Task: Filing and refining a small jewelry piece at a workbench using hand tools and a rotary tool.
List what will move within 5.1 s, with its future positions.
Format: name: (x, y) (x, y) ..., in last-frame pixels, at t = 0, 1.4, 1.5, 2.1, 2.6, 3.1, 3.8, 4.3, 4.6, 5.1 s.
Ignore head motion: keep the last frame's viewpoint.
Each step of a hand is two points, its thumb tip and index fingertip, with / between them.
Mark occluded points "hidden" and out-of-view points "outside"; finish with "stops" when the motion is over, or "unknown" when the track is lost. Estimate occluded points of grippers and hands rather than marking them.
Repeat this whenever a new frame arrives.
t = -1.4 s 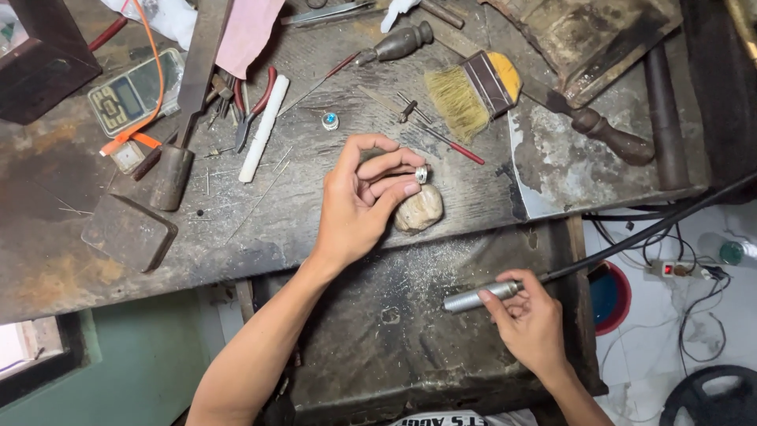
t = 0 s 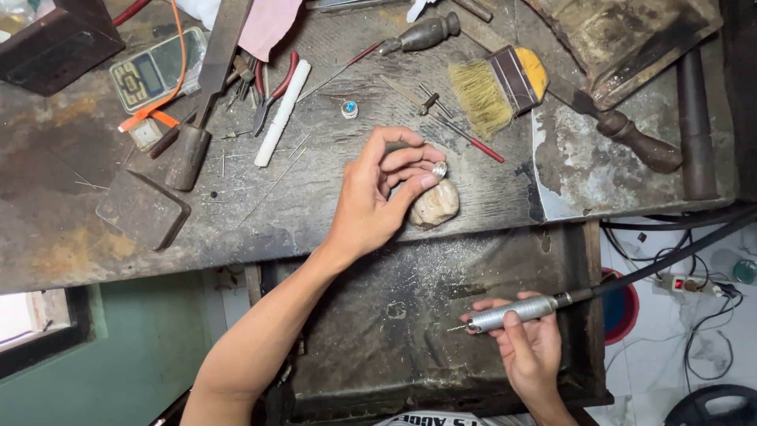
plain silver ring: (440, 169) (414, 171) (414, 171) (414, 171) (414, 171) (414, 171) (423, 170) (423, 175) (444, 167) (444, 172)
silver rotary tool handpiece: (512, 314) (610, 234) (584, 226) (547, 225) (527, 229) (569, 203) (579, 189) (584, 179) stops
white wax stick: (282, 114) (286, 114) (287, 110) (443, 191) (434, 191) (359, 140) (400, 96) stops
left hand: (432, 176)/(418, 149) (275, 156)/(258, 147) (278, 148)/(263, 141) (421, 238)/(428, 229) (409, 239)/(416, 227) (341, 176)/(339, 170) (409, 168)/(434, 152) (418, 167)/(435, 159) (443, 165)/(453, 147) (442, 170)/(451, 159)
right hand: (510, 318)/(515, 299) (573, 226)/(653, 219) (552, 222)/(625, 208) (517, 227)/(495, 212) (500, 235)/(504, 217) (543, 204)/(592, 189) (553, 188)/(606, 174) (560, 181)/(615, 163) (559, 183)/(608, 160) (564, 185)/(614, 160)

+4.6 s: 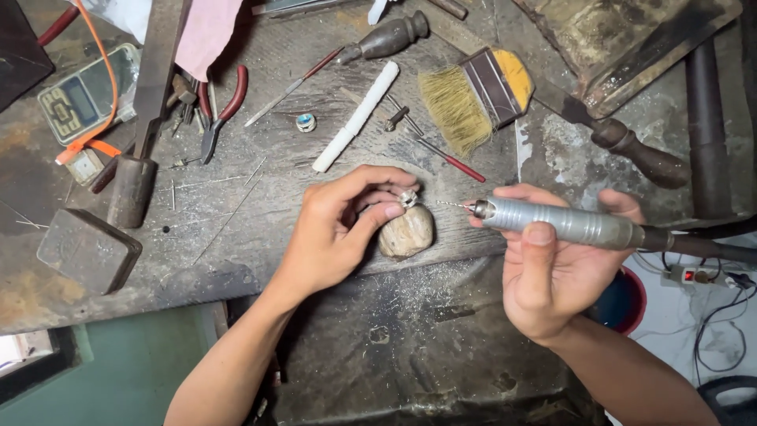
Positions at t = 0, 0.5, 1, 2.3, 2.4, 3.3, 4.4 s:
plain silver ring: (408, 199) (409, 203) (409, 206) (412, 210) stops
silver rotary tool handpiece: (559, 224) (565, 225) (559, 223) (510, 241) (509, 242) (506, 247) (508, 250)
left hand: (401, 204)/(412, 182) (401, 208)/(411, 194) (398, 209)/(412, 191) (401, 213)/(393, 219) (400, 212)/(393, 218) (400, 212)/(386, 221) (397, 212)/(383, 221)
right hand: (534, 225)/(591, 200) (540, 228)/(598, 202) (537, 226)/(584, 197) (492, 240)/(548, 224) (492, 240)/(549, 224) (477, 246)/(536, 227) (489, 242)/(529, 228)

